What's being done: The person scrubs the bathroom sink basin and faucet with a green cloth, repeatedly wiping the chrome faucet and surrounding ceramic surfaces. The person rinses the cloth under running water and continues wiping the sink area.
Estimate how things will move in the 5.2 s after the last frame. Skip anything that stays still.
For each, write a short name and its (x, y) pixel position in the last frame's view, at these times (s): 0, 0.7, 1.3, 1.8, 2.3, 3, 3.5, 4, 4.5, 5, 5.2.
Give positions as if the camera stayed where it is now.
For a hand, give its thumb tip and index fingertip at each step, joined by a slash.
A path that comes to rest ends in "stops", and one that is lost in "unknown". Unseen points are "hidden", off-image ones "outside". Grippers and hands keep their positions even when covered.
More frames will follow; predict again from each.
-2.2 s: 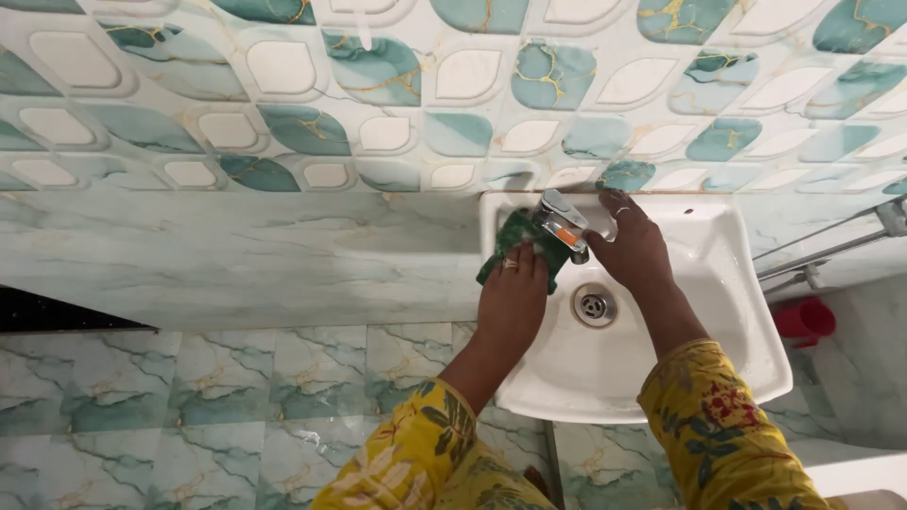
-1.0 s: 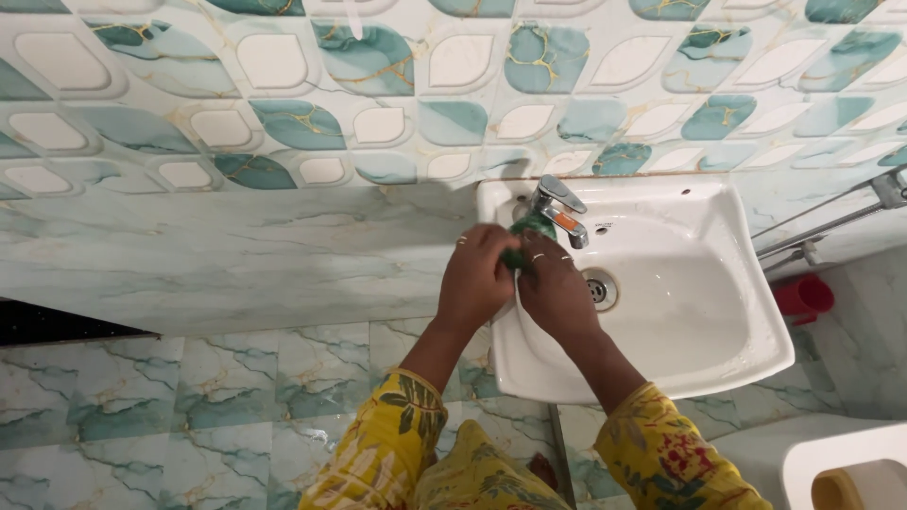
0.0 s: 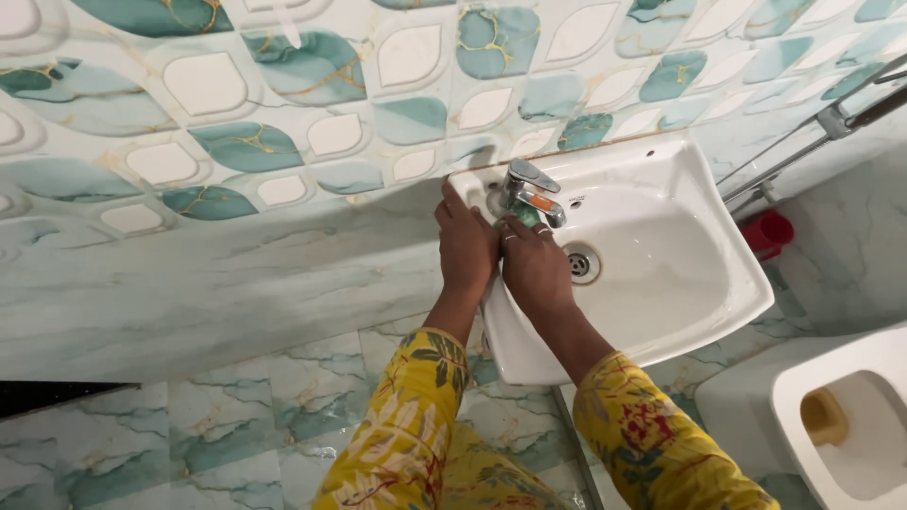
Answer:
green scrubbing cloth: (526, 220) (500, 225) (502, 248) (504, 248) (506, 248) (508, 248) (527, 261) (512, 253) (507, 248) (493, 250) (499, 250)
left hand: (479, 211)/(445, 183) (467, 222)/(475, 187) (483, 229)/(495, 191) (491, 230)/(500, 202) (490, 225)/(500, 206) (490, 221)/(501, 206) (490, 222)/(501, 208) (488, 219)/(500, 208) (485, 221)/(498, 209) (465, 217)/(487, 195) (463, 222)/(484, 200)
right hand: (512, 247)/(504, 233) (497, 251)/(482, 239) (505, 252)/(500, 248) (497, 259)/(493, 265) (493, 255)/(490, 257) (497, 257)/(493, 252) (500, 261)/(496, 255) (491, 264)/(488, 258) (489, 267)/(484, 260) (478, 273)/(469, 256) (474, 261)/(471, 251)

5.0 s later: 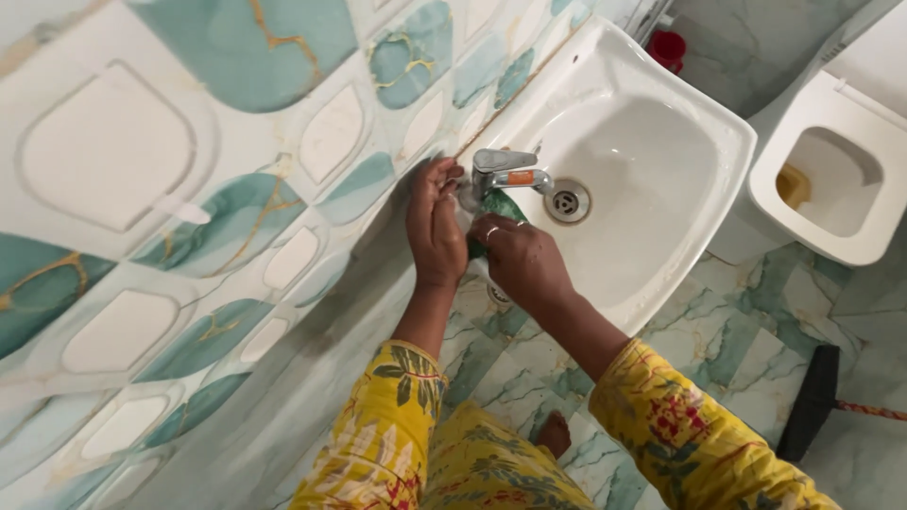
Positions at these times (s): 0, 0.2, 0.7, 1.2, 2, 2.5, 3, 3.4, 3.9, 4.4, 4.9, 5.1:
green scrubbing cloth: (495, 215) (497, 209) (468, 207) (486, 215) (476, 217) (484, 215) (486, 214) (507, 234) (510, 218) (522, 221) (511, 222) (512, 220)
left hand: (442, 197)/(451, 161) (446, 205)/(453, 169) (430, 232)/(428, 202) (426, 232)/(428, 205) (458, 222)/(430, 212) (466, 218)/(440, 212) (466, 204)/(450, 215) (466, 204)/(452, 216) (466, 204)/(453, 216) (466, 203)/(448, 214) stops
right hand: (492, 247)/(474, 236) (478, 236)/(470, 228) (462, 218)/(466, 193) (479, 248)/(467, 215) (483, 232)/(474, 195) (489, 225)/(474, 201) (480, 222)/(471, 200) (520, 249)/(486, 215) (512, 232)/(512, 207) (512, 237)/(517, 206) (501, 230)/(500, 204) (503, 227)/(503, 203)

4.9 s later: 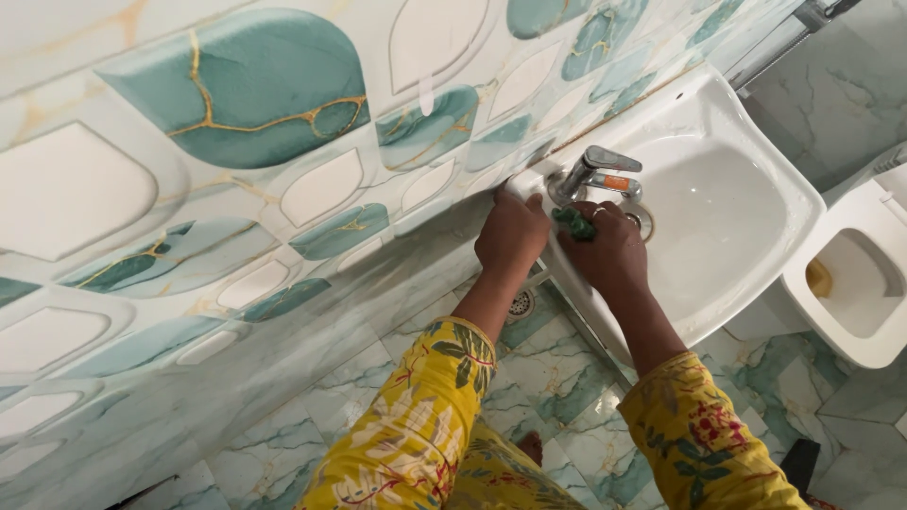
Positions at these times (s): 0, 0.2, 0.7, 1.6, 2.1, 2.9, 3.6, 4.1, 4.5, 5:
green scrubbing cloth: (575, 224) (576, 223) (576, 212) (550, 197) (568, 216) (609, 232) (564, 219) (543, 198) (553, 201) (543, 215)
left hand: (538, 195)/(511, 205) (537, 197)/(509, 206) (538, 195)/(514, 206) (535, 202)/(524, 211) (536, 197)/(522, 212) (532, 199)/(516, 215) (534, 198)/(518, 214) (517, 216)/(532, 220) (525, 224)/(520, 194) (528, 234)/(531, 198)
right hand: (565, 229)/(569, 206) (566, 227)/(571, 207) (567, 223)/(574, 200) (549, 207)/(560, 198) (575, 219)/(573, 214) (615, 236)/(608, 223) (573, 224)/(571, 215) (562, 198)/(561, 203) (557, 211)/(551, 197) (554, 217)/(539, 200)

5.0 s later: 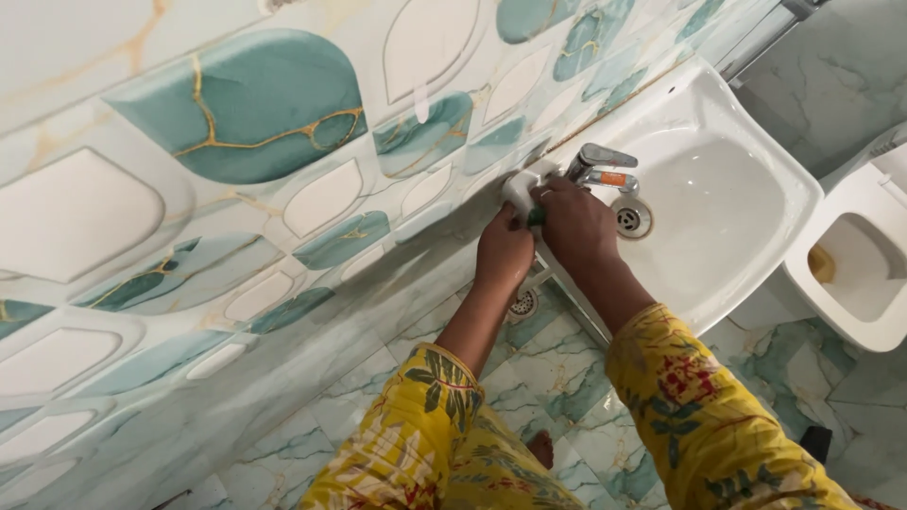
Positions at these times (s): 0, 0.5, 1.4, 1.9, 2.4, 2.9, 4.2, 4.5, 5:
green scrubbing cloth: (539, 214) (544, 183) (541, 190) (524, 222) (536, 192) (537, 213) (523, 207) (524, 207) (538, 237)
left hand: (524, 234)/(526, 198) (532, 227)/(523, 207) (523, 239)/(517, 203) (513, 231)/(520, 209) (484, 231)/(493, 216) (487, 234)/(496, 229) (541, 211)/(502, 201) (529, 201)/(495, 196) (544, 228)/(515, 219)
right hand: (549, 216)/(534, 200) (544, 184)/(552, 168) (535, 194)/(541, 178) (524, 228)/(509, 201) (507, 274)/(515, 246) (544, 246)/(532, 218) (550, 261)/(543, 238) (556, 257)/(567, 225) (566, 241)/(588, 210)

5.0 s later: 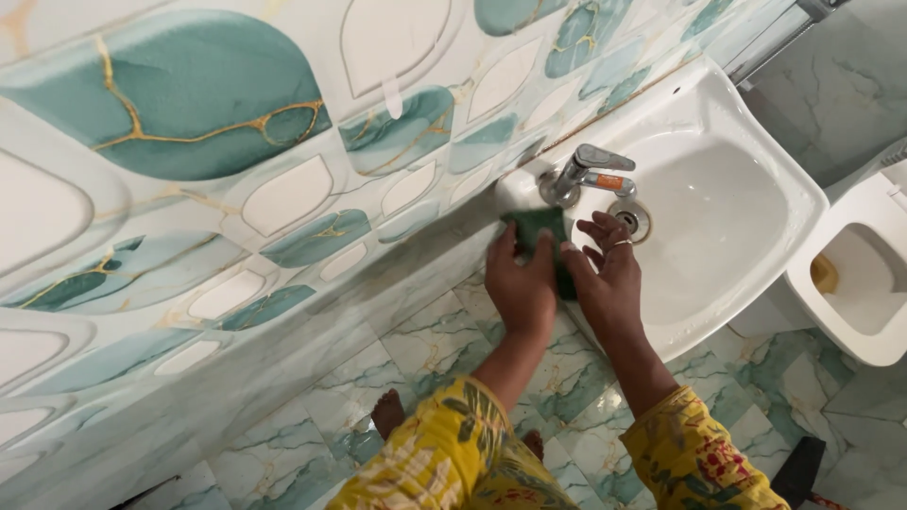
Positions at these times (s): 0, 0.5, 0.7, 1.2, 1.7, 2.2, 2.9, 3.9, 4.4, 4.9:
green scrubbing cloth: (540, 241) (532, 219) (530, 221) (536, 233) (523, 208) (523, 215) (510, 221) (540, 179) (519, 169) (550, 128)
left hand: (546, 233)/(517, 221) (523, 217)/(521, 203) (519, 225)/(520, 215) (525, 232)/(526, 221) (511, 206)/(512, 201) (515, 219)/(516, 209) (496, 216)/(501, 207) (535, 188)/(531, 170) (548, 183)/(550, 159) (559, 145)/(565, 117)
right hand: (569, 247)/(594, 216) (562, 250)/(582, 224) (560, 252)/(578, 227) (555, 253)/(571, 225) (554, 255)/(571, 226) (553, 255)/(569, 224) (550, 255)/(575, 218) (552, 257)/(579, 214) (554, 251)/(579, 216) (553, 248)/(580, 220)

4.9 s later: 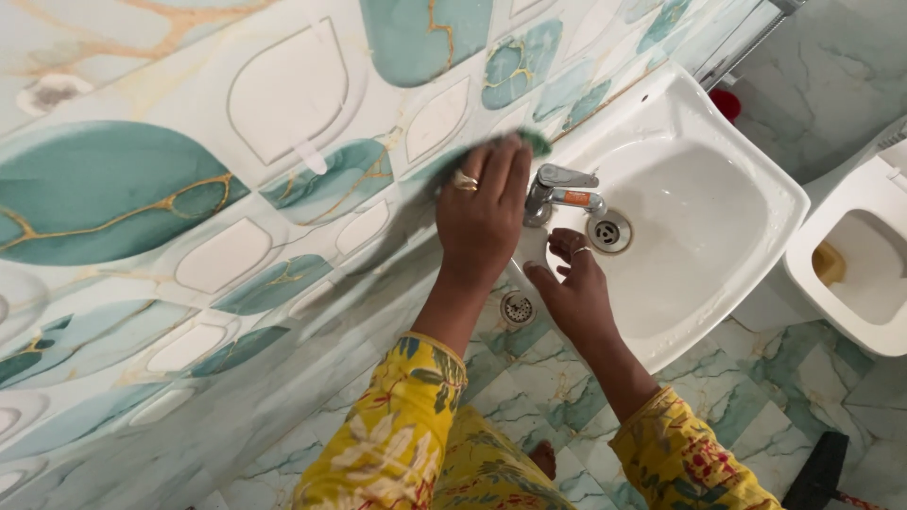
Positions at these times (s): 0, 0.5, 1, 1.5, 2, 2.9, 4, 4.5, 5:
green scrubbing cloth: (507, 152) (513, 192) (586, 253) (562, 190) (590, 181) (599, 182) (565, 212) (577, 226) (587, 202)
left hand: (518, 167)/(520, 141) (519, 203)/(515, 196) (564, 227)/(564, 212) (551, 204)/(541, 182) (557, 197)/(543, 174) (553, 200)/(539, 175) (539, 189)/(541, 173) stops
right hand: (528, 264)/(556, 234) (535, 262)/(553, 241) (580, 261)/(605, 216) (562, 188)/(574, 156) (590, 198)/(586, 176) (600, 208)/(589, 190) (560, 213)/(567, 204) (578, 187)/(567, 185) (569, 224)/(553, 211)

